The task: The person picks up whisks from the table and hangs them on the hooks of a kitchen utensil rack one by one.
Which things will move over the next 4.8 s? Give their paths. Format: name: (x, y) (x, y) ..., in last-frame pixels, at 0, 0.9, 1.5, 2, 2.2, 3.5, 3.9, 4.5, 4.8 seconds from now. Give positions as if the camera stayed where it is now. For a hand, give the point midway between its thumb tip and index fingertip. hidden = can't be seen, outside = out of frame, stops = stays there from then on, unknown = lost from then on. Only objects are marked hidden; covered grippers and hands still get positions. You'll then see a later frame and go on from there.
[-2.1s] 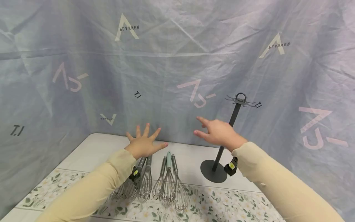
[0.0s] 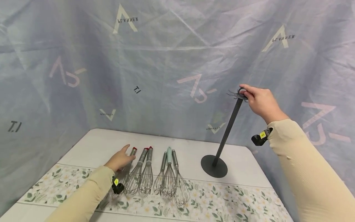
steel whisk with red tip: (126, 170) (126, 169) (123, 156) (123, 151) (124, 149) (144, 134) (161, 126) (180, 120) (189, 119)
left hand: (132, 151) (130, 159) (126, 148) (126, 142) (127, 140) (148, 126) (166, 119) (185, 113) (195, 111)

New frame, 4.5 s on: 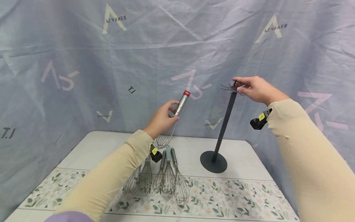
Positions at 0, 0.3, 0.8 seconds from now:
steel whisk with red tip: (174, 118) (183, 116) (195, 116)
left hand: (180, 110) (190, 108) (202, 109)

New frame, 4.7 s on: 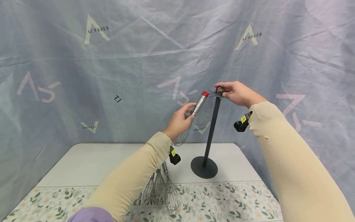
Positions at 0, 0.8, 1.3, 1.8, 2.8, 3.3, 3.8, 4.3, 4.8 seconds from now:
steel whisk with red tip: (192, 117) (199, 119) (199, 118) (203, 116) stops
steel whisk with red tip: hidden (124, 172) (124, 172) (124, 172) (124, 172) (124, 172) (115, 176) (109, 171) (110, 162)
left hand: (196, 110) (197, 114) (195, 123) (181, 131) (131, 149) (127, 165) (129, 170) (124, 166) (123, 158)

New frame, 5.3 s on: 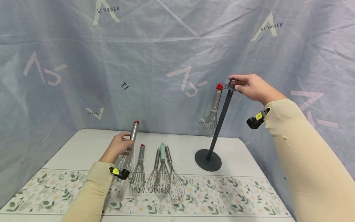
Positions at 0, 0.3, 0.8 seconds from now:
steel whisk with red tip: (131, 146) (134, 141) (145, 134)
left hand: (132, 137) (135, 132) (144, 125)

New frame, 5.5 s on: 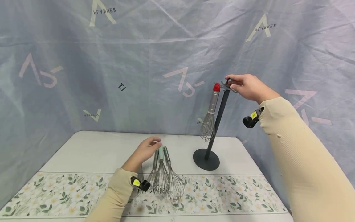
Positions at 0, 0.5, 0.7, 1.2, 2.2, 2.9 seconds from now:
steel whisk with red tip: (141, 160) (141, 160) (141, 160) (141, 162) (140, 154) (149, 137)
left hand: (161, 142) (141, 146) (140, 147) (139, 153) (139, 154) (141, 139)

